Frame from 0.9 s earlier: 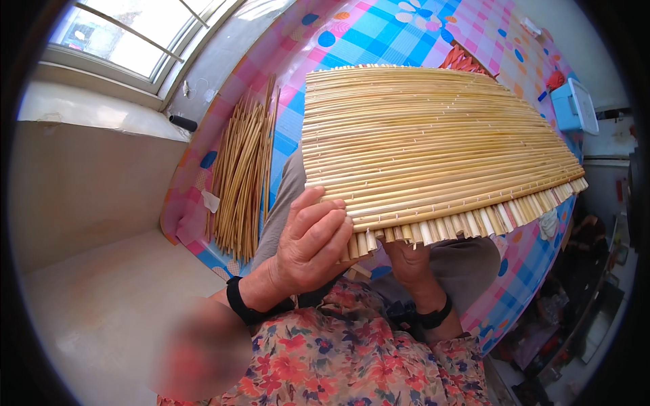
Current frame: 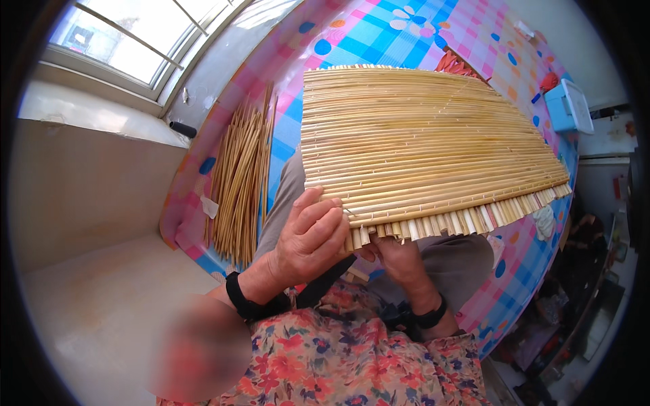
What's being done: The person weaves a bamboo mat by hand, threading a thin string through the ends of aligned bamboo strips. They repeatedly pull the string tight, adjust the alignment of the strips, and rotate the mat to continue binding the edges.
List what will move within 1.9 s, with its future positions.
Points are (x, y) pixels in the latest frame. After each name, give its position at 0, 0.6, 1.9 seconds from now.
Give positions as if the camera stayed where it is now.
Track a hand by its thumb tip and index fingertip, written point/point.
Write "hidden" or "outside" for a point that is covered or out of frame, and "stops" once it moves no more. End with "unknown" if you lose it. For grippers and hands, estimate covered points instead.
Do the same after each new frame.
woven bamboo mat: (421, 147) (428, 142) (401, 131)
left hand: (350, 244)/(348, 220) (350, 236)/(352, 212) (329, 226)/(324, 196)
right hand: (365, 232)/(362, 224) (373, 218)/(369, 220) (351, 208)/(355, 203)

